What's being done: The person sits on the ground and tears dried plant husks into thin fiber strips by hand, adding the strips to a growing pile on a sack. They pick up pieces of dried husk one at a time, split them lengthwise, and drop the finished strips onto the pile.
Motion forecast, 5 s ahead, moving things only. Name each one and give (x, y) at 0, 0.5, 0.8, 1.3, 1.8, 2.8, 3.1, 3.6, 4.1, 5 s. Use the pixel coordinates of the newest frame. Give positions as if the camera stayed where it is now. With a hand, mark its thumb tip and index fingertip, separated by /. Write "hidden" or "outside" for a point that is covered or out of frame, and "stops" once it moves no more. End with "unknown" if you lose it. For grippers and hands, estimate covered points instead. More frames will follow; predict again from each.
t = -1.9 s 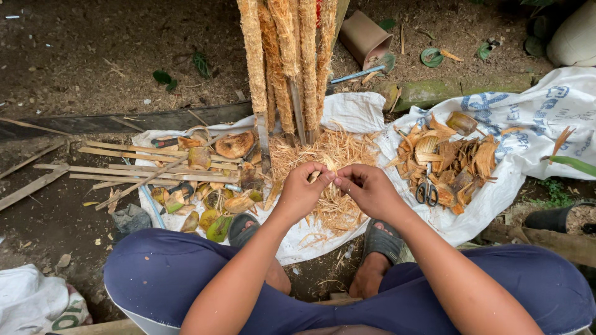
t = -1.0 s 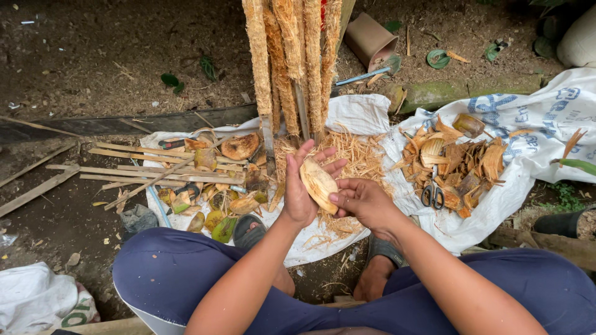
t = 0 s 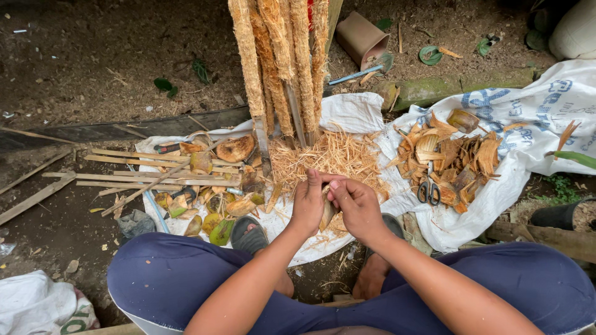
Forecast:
coconut husk piece: (327, 208) (322, 209) (327, 214) (333, 214) (330, 211) (323, 194) (322, 193) (319, 189) (322, 198) (324, 203)
left hand: (312, 170)/(343, 181) (301, 171)/(338, 185) (327, 177)/(346, 182) (319, 172)/(343, 178) (326, 167)/(343, 177) (329, 151)/(330, 170) (331, 143)/(333, 159) (334, 149)/(335, 163) (337, 164)/(344, 164) (330, 175)/(338, 172)
right hand: (335, 186)/(330, 199) (327, 196)/(327, 203) (335, 176)/(334, 199) (333, 183)/(331, 204) (336, 174)/(331, 189) (331, 166)/(326, 187) (329, 167)/(330, 189) (327, 182)/(330, 203) (339, 180)/(336, 199) (333, 173)/(336, 199)

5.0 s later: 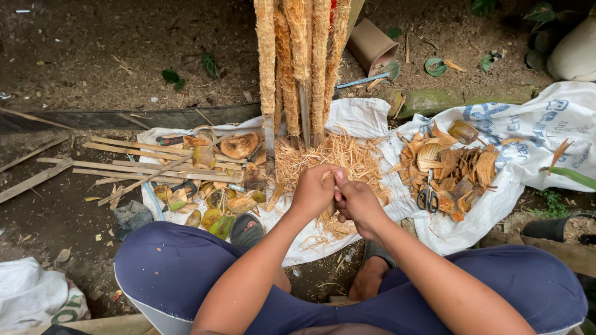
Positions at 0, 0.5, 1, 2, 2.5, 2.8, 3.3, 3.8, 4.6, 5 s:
coconut husk piece: (331, 203) (280, 166) (260, 192) (245, 195) stops
pale fibrous husk strip: hidden (296, 231) (356, 163) (348, 169) (339, 165) (344, 173) (333, 175) (337, 181) (336, 170) (340, 181)
left hand: (336, 176)/(343, 174) (267, 149)/(269, 140) (255, 153)/(250, 149) (347, 172)/(346, 170) (337, 165)/(338, 159) (350, 176)/(349, 172) (348, 177)/(345, 175) (349, 181)/(344, 173) (334, 166)/(338, 156) (340, 167)/(345, 165)
right hand: (339, 174)/(340, 200) (300, 254)/(317, 265) (352, 188)/(346, 199) (368, 163)/(361, 170) (357, 169)/(349, 166) (364, 167)/(357, 169) (360, 168)/(354, 169) (356, 178)/(355, 175) (357, 167)/(351, 162) (349, 171)/(350, 171)

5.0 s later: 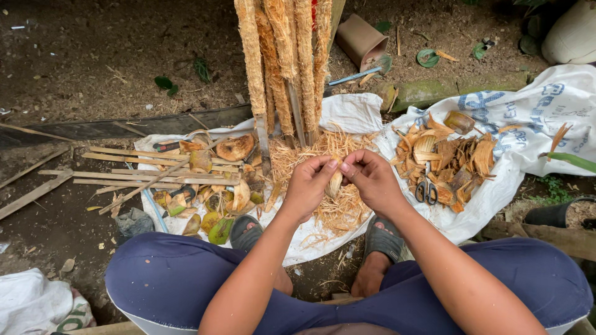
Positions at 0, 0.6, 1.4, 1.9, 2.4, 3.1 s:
pale fibrous husk strip: (334, 178) (283, 154) (334, 178) (314, 168) (331, 172) (303, 152)
left hand: (334, 163)/(339, 162) (269, 139)/(280, 134) (335, 162)/(340, 161) (299, 141)/(307, 140) (332, 152)/(337, 150) (296, 136)/(305, 132)
right hand: (343, 167)/(344, 166) (367, 171)/(365, 175) (342, 168)/(342, 172) (334, 211)/(337, 212) (354, 172)/(355, 166) (329, 203)/(333, 202)

